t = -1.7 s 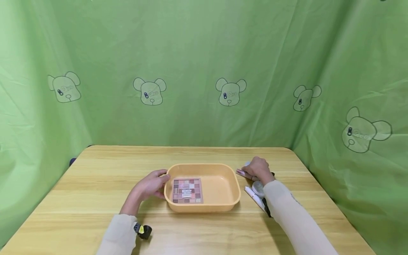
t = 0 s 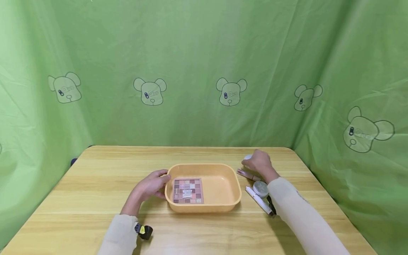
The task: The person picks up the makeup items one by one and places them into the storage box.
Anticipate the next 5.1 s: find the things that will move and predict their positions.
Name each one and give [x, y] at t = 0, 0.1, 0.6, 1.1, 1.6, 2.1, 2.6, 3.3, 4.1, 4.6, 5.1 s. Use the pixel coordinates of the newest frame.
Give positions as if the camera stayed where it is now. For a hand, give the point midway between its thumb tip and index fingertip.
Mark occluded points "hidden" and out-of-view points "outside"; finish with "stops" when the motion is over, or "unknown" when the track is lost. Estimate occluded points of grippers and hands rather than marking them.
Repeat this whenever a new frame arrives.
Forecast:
large round white compact with gold rim: [252, 160] [250, 159] [240, 155] [226, 156] [213, 165] [210, 176] [212, 182] stops
right hand: [258, 162] [256, 160] [246, 155] [232, 157] [219, 166] [216, 178] [216, 184] stops

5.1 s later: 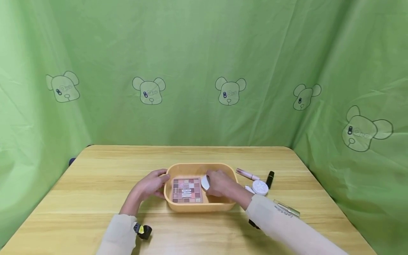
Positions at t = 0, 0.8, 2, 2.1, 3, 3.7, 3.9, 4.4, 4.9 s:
right hand: [217, 185] [224, 167] [252, 168] [254, 169] [265, 181] stops

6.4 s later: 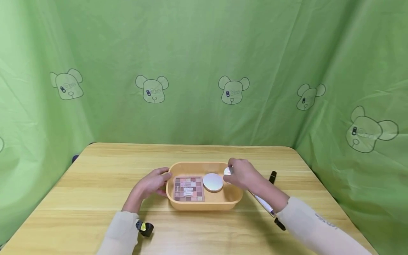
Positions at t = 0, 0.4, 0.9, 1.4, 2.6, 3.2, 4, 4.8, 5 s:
small round iridescent white compact: [230, 174] [223, 181] [217, 188] [213, 191] [211, 193] [211, 194] stops
right hand: [237, 171] [229, 180] [224, 188] [221, 191] [218, 192] [218, 196] [218, 196] [222, 180] [225, 175]

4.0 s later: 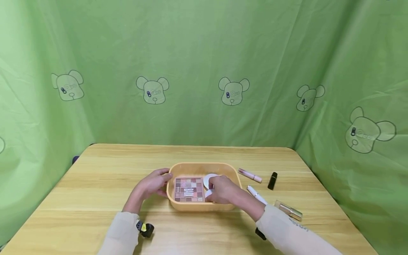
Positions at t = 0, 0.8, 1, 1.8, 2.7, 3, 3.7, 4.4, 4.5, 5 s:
right hand: [218, 196] [222, 181] [226, 175] [239, 163] [253, 166] [255, 169] [258, 174] stops

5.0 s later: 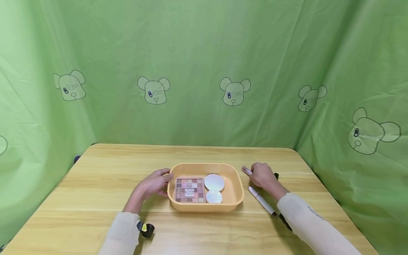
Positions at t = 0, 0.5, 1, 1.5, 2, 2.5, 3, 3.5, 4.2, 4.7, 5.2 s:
pink lip gloss tube: [251, 174] [251, 173] [251, 172] [249, 171] [245, 168] [237, 166] [230, 170] [227, 173] [225, 177] stops
right hand: [261, 175] [258, 173] [258, 171] [256, 170] [253, 168] [246, 166] [241, 172] [235, 174] [232, 175] [231, 177] [235, 178]

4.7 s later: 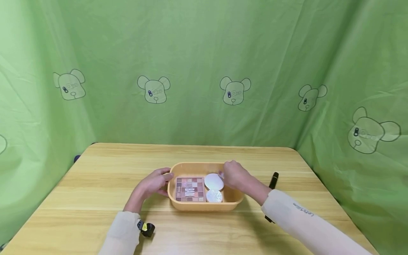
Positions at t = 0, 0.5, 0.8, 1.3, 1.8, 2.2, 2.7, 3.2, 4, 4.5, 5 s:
right hand: [232, 176] [235, 177] [235, 179] [233, 179] [232, 180] [233, 181] [233, 180] [232, 176] [243, 161] [253, 166] [263, 167]

